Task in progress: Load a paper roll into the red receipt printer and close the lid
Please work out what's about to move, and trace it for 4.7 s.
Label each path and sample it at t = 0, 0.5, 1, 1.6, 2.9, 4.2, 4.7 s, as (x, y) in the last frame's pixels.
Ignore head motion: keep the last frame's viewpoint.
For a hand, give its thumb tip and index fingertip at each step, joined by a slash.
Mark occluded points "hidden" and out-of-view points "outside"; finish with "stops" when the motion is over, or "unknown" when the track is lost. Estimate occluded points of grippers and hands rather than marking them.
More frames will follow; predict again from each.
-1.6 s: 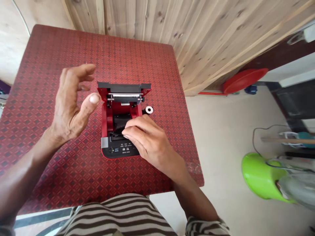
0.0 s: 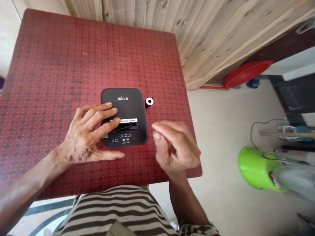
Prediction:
red and black receipt printer: (124, 118) (125, 118) (125, 118) (125, 118) (129, 113) (121, 114) (122, 114)
black paper roll with white end: hidden hidden hidden hidden (120, 115) (150, 125) (150, 125)
left hand: (123, 154)/(122, 121) (109, 151)/(103, 135) (110, 146)/(106, 131) (110, 145)/(104, 135) (104, 148)/(94, 127) (116, 147)/(101, 117) (116, 147)/(101, 116)
right hand: (155, 132)/(150, 126) (145, 132)/(141, 133) (144, 130)/(140, 133) (145, 130)/(141, 131) (126, 110)/(122, 112) (149, 129)/(147, 120) (148, 116)/(145, 101)

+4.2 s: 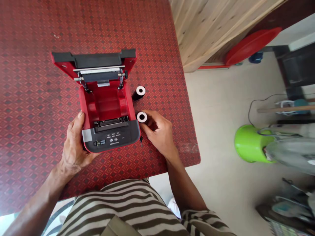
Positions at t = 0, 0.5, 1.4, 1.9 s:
red and black receipt printer: (107, 110) (108, 110) (113, 114) (116, 112)
black paper roll with white end: (140, 92) (140, 92) (141, 92) (147, 90)
left hand: (106, 147)/(79, 119) (106, 147)/(80, 117) (107, 149)/(84, 118) (110, 154)/(83, 119)
right hand: (142, 122)/(139, 113) (136, 111)/(130, 93) (137, 102)/(137, 85) (140, 96)/(141, 90)

